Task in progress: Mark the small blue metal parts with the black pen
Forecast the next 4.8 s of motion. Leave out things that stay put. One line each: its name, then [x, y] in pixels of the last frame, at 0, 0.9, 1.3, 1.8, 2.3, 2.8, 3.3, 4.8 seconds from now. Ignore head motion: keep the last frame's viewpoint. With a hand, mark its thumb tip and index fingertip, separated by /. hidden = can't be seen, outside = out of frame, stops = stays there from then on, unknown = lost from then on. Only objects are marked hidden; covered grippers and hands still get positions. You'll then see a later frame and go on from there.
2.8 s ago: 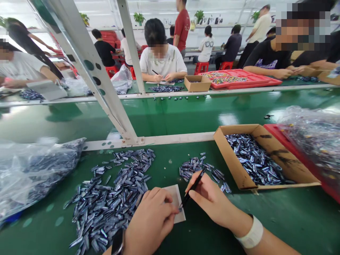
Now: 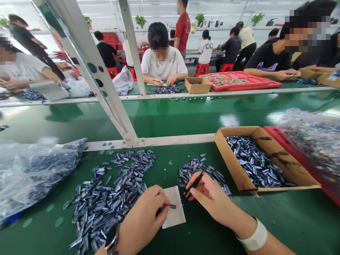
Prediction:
black pen: [194, 184] [193, 187] [193, 184] [189, 188] [191, 187] [204, 178] [221, 168] [194, 187]
small blue metal part: [172, 206] [175, 207] [176, 207] [176, 207] [177, 207] [184, 189] hidden hidden
left hand: [162, 207]/[170, 210] [165, 210]/[170, 215] [167, 209]/[172, 216] [168, 209]/[172, 215] [168, 209]/[175, 215] [158, 194]/[162, 198] [136, 179]/[140, 180] [167, 210]/[173, 214]
right hand: [189, 186]/[190, 187] [186, 188]/[190, 189] [187, 184]/[191, 185] [187, 189]/[187, 190] [186, 190]/[186, 191] [196, 180]/[197, 180] [209, 167]/[220, 167] [187, 200]/[190, 189]

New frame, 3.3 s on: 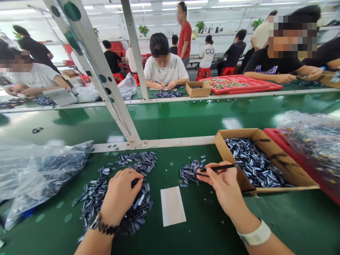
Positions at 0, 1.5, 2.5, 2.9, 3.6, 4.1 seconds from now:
black pen: [219, 168] [193, 186] [192, 187] stops
left hand: [139, 178]/[143, 180] [168, 209]/[173, 212] [168, 208]/[173, 212] [168, 208]/[173, 213] [169, 208]/[173, 213] [170, 207]/[176, 213]
right hand: [207, 166]/[218, 167] [187, 199]/[190, 188] [187, 200]/[189, 190] [181, 195]/[187, 185] stops

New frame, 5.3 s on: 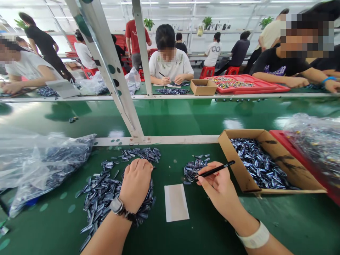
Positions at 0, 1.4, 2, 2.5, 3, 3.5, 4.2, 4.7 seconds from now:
black pen: [215, 170] [196, 185] [196, 185] [197, 184] [197, 184] [197, 184] [197, 184] [201, 183]
left hand: [149, 168]/[152, 170] [174, 203]/[178, 209] [174, 203]/[178, 209] [174, 203]/[178, 209] [174, 203]/[178, 208] [174, 203]/[177, 209] [174, 203]/[180, 208] [175, 205]/[182, 206]
right hand: [201, 176]/[208, 168] [190, 198]/[192, 191] [191, 199]/[192, 191] [188, 192]/[194, 184] [189, 191]/[194, 186] [190, 192]/[193, 186] [190, 192]/[192, 187] [193, 192]/[194, 186]

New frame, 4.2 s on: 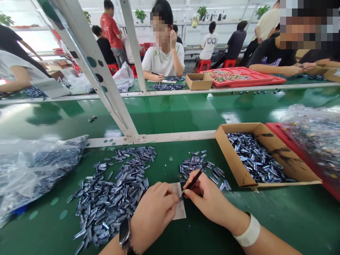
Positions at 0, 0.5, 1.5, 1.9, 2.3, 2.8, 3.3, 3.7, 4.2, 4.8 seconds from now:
black pen: [193, 182] [196, 181] [196, 180] [190, 192] [189, 192] [188, 192] [188, 192] [188, 190] [188, 191] [191, 187]
small blue metal part: hidden hidden [157, 192] [171, 206] [176, 209] [177, 208] [178, 208] [178, 208] stops
left hand: [170, 203]/[176, 207] [171, 204]/[178, 205] [160, 190]/[163, 194] [169, 211]/[171, 205] [171, 210]/[172, 216] [171, 208]/[174, 214] [170, 209]/[175, 216] [170, 209]/[174, 216] [169, 210]/[177, 214] [167, 209]/[179, 212]
right hand: [186, 191]/[187, 185] [189, 191]/[189, 185] [189, 185]/[194, 180] [182, 205]/[186, 196] [181, 202]/[187, 195] [179, 201]/[187, 195] [180, 197]/[187, 189] [180, 197]/[187, 190] [184, 199]/[186, 192] [185, 199]/[188, 190]

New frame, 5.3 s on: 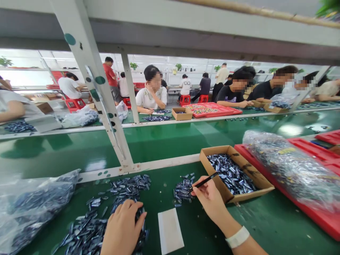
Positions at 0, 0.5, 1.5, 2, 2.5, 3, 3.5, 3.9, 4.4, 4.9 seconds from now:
black pen: [204, 181] [197, 190] [192, 211] [191, 212] [190, 213] [190, 213] stops
small blue metal part: hidden hidden [171, 229] [176, 233] [178, 236] stops
right hand: [194, 187]/[198, 185] [188, 198]/[193, 192] [185, 223]/[188, 209] [187, 227]/[187, 218] [186, 227]/[187, 218] [184, 224]/[188, 215] [183, 220]/[189, 214] stops

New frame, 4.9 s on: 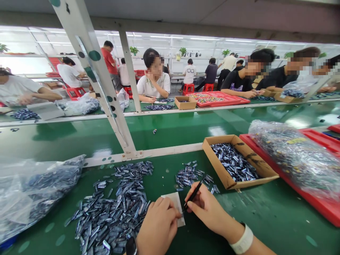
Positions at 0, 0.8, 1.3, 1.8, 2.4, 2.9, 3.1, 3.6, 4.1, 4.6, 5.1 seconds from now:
black pen: [193, 195] [215, 176] [211, 177] [192, 199] stops
small blue metal part: hidden hidden hidden [173, 219] [173, 220] [169, 212] [170, 217] [171, 214] [172, 213] [177, 218] [173, 215]
left hand: [171, 220]/[181, 222] [145, 194]/[151, 188] [149, 191]/[154, 191] [172, 229]/[176, 216] [170, 225]/[175, 223] [166, 222]/[179, 226] [163, 218]/[176, 217] [167, 218]/[169, 220] [166, 217]/[169, 220] [170, 219]/[179, 222] [167, 223]/[174, 220]
right hand: [186, 203]/[189, 197] [204, 176]/[212, 174] [199, 182]/[205, 177] [188, 212]/[188, 204] stops

